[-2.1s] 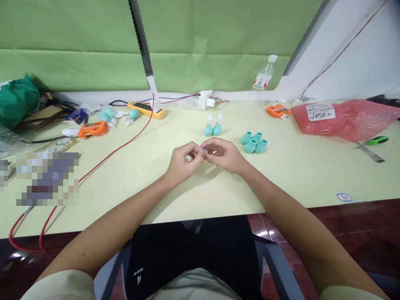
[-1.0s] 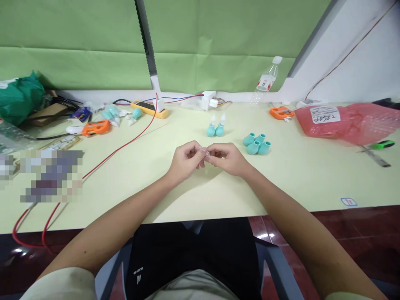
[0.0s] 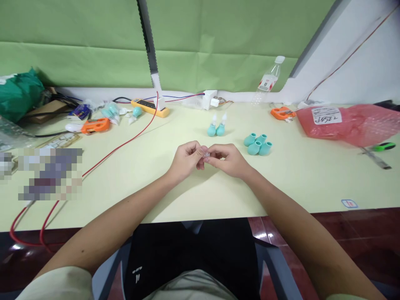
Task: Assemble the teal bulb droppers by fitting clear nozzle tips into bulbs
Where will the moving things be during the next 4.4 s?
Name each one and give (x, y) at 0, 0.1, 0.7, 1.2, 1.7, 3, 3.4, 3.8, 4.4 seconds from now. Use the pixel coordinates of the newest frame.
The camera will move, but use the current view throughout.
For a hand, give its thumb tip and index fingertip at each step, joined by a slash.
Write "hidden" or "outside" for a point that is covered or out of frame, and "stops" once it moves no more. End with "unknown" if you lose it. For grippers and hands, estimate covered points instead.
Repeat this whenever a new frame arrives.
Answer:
translucent white nozzle tip: hidden hidden hidden hidden (192, 155) (198, 154) (206, 154) (207, 151) (204, 143)
clear plastic nozzle collar: (206, 154) (207, 154) (210, 148) (215, 145) (223, 137) (225, 151) hidden hidden hidden
left hand: (210, 148)/(201, 159) (211, 149)/(202, 158) (202, 137)/(211, 154) (204, 137)/(217, 151) (191, 147)/(195, 144) (198, 155)/(201, 156) (208, 155)/(206, 153) (210, 153)/(207, 150) (204, 142)/(203, 143)
right hand: (204, 160)/(204, 160) (204, 159)/(205, 158) (211, 150)/(213, 157) (217, 142)/(219, 153) (222, 139)/(222, 141) (229, 148)/(227, 145) (222, 141)/(217, 142) (222, 143)/(219, 145) (215, 140)/(213, 141)

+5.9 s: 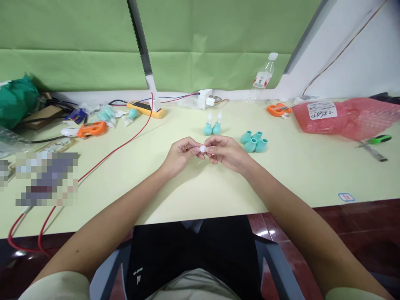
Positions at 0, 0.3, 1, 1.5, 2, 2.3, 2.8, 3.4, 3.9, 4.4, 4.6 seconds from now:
right hand: (206, 151)/(205, 148) (206, 151)/(206, 147) (204, 145)/(207, 146) (205, 148)/(205, 148) (206, 148)/(206, 149) (206, 149)/(206, 150) (208, 155)/(212, 151) (209, 150)/(212, 148) (221, 139)/(222, 138) (215, 151)/(212, 148) (211, 149)/(207, 145)

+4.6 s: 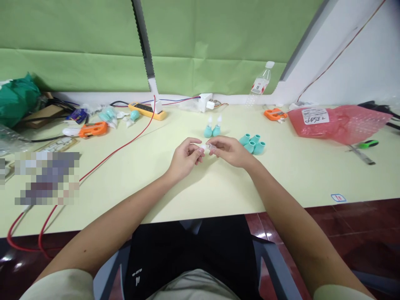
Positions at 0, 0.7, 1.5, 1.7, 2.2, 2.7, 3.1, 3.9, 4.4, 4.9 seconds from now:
teal bulb: (245, 139) (245, 139) (245, 139) (245, 139) (245, 139) (245, 139) (245, 139) (243, 140) (241, 129) (205, 161)
translucent white nozzle tip: (202, 147) (204, 153) (206, 156) (206, 156) (206, 148) (205, 151) (204, 147) (198, 144) (202, 145) (194, 139)
clear plastic nozzle collar: (209, 147) (209, 154) (207, 156) (208, 157) (210, 148) (209, 149) (208, 150) (202, 148) (206, 151) (197, 146)
left hand: (204, 149)/(202, 145) (204, 155)/(205, 158) (197, 158)/(204, 163) (198, 159)/(205, 163) (208, 149)/(204, 152) (207, 153)/(204, 156) (210, 153)/(206, 147) (207, 154)/(201, 134) (212, 159)/(203, 139) (204, 149)/(194, 127)
right hand: (211, 150)/(207, 146) (208, 157)/(207, 154) (208, 157)/(207, 159) (208, 157)/(208, 159) (211, 143)/(209, 152) (208, 148)/(207, 153) (210, 149)/(210, 159) (246, 136)/(243, 131) (246, 129)/(244, 123) (206, 162)/(202, 156)

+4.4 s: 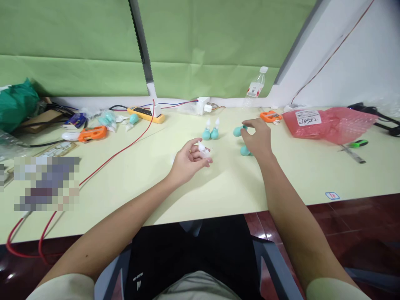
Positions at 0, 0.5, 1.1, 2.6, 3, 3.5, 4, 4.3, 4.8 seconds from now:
teal bulb: (239, 131) (205, 163) (204, 164) (210, 156) (213, 154) (213, 155) (213, 159) stops
translucent white nozzle tip: (201, 148) (194, 142) (199, 144) (199, 145) (202, 153) (204, 154) (205, 159) hidden hidden
clear plastic nozzle collar: (206, 153) (197, 148) (202, 151) (204, 150) (206, 153) (206, 154) (208, 158) stops
left hand: (212, 161)/(203, 141) (204, 151)/(194, 130) (203, 148)/(200, 136) (205, 152)/(201, 141) (203, 150)/(199, 153) (205, 151)/(197, 156) (206, 160)/(198, 164) (205, 163)/(201, 169) (205, 163)/(205, 167)
right hand: (244, 131)/(242, 125) (205, 164)/(202, 158) (203, 160)/(200, 163) (201, 161)/(209, 160) (211, 157)/(211, 158) (213, 155)/(211, 155) (212, 159)/(211, 160) (214, 163)/(213, 165) (211, 167)/(213, 168)

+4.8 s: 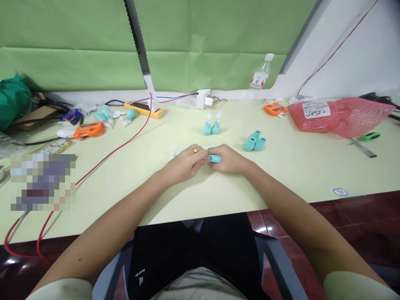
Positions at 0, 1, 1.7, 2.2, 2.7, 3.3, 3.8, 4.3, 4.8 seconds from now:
teal bulb: (214, 158) (208, 159) (206, 153) (210, 143) (196, 132) stops
translucent white nozzle tip: hidden (202, 141) (202, 138) (206, 125) (192, 118) (197, 117) stops
clear plastic nozzle collar: (207, 154) (205, 147) (203, 144) (208, 132) (194, 123) (197, 122) stops
left hand: (205, 159)/(206, 164) (202, 148)/(203, 131) (204, 150)/(200, 127) (208, 134)/(203, 113) (195, 126)/(190, 107) (196, 126)/(197, 118) (198, 126)/(198, 118) (192, 129)/(188, 126) (184, 151)/(184, 152)
right hand: (211, 164)/(213, 164) (199, 164)/(204, 163) (199, 156)/(204, 159) (203, 153)/(207, 149) (208, 145)/(206, 144) (216, 139)/(214, 142) (216, 141)/(213, 143) (219, 139)/(216, 141) (218, 143)/(216, 143)

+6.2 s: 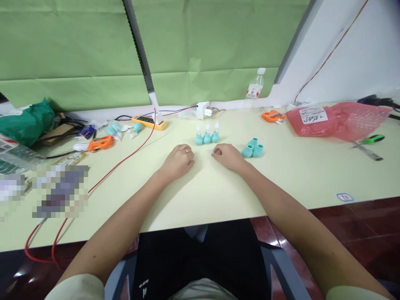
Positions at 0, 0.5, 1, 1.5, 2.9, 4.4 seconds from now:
clear plastic nozzle collar: hidden (197, 164) (201, 155) (202, 153) (204, 154) (208, 155)
left hand: (193, 161)/(193, 163) (196, 167)/(197, 168) (202, 165)/(203, 160) (205, 167)/(205, 156) (204, 171)/(209, 156) (204, 174)/(212, 157)
right hand: (214, 154)/(215, 155) (215, 154)/(215, 155) (217, 156)/(215, 155) (216, 154)/(214, 155) (205, 155)/(205, 154) (208, 159)/(205, 154)

